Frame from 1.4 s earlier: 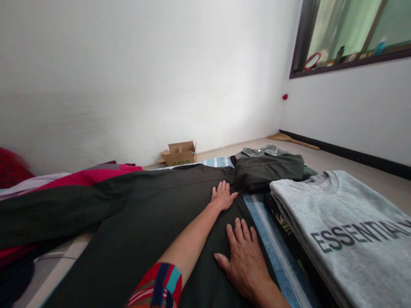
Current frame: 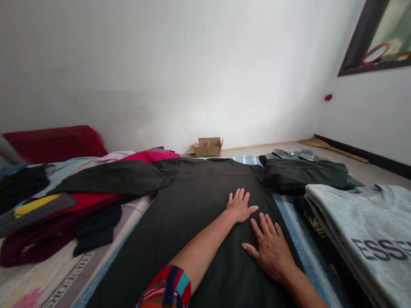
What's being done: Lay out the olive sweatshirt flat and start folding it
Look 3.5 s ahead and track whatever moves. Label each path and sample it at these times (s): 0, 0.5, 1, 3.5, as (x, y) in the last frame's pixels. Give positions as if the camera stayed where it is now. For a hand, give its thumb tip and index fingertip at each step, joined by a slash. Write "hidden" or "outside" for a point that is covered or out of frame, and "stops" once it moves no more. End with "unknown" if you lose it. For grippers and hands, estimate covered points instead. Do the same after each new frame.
olive sweatshirt: (202, 214) (202, 214) (202, 214) (202, 201)
left hand: (258, 206)/(248, 193) (247, 226)/(238, 208) (248, 242)/(239, 218) (281, 139)/(279, 137)
right hand: (242, 242)/(252, 221) (244, 245)/(253, 222) (243, 247)/(253, 221) (283, 251)/(284, 253)

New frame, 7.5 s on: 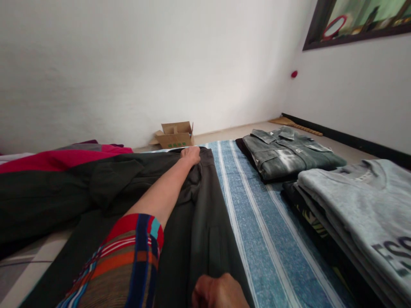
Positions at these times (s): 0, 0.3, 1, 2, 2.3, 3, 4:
olive sweatshirt: (170, 224) (172, 224) (165, 225) (173, 232) (166, 234) (156, 250) (156, 250)
left hand: (198, 160)/(198, 156) (197, 157)/(198, 154) (188, 172)/(177, 172) (220, 166)/(214, 160) (225, 181)/(220, 172) (223, 285)/(218, 251) outside/(215, 279)

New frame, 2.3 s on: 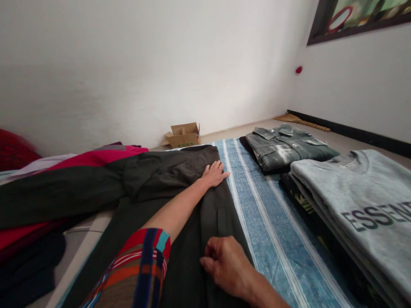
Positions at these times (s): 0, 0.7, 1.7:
olive sweatshirt: (180, 218) (173, 230) (173, 230)
left hand: (229, 174)/(224, 166) (227, 246)/(223, 225) (222, 272)/(221, 244)
right hand: (205, 264)/(207, 267) outside outside

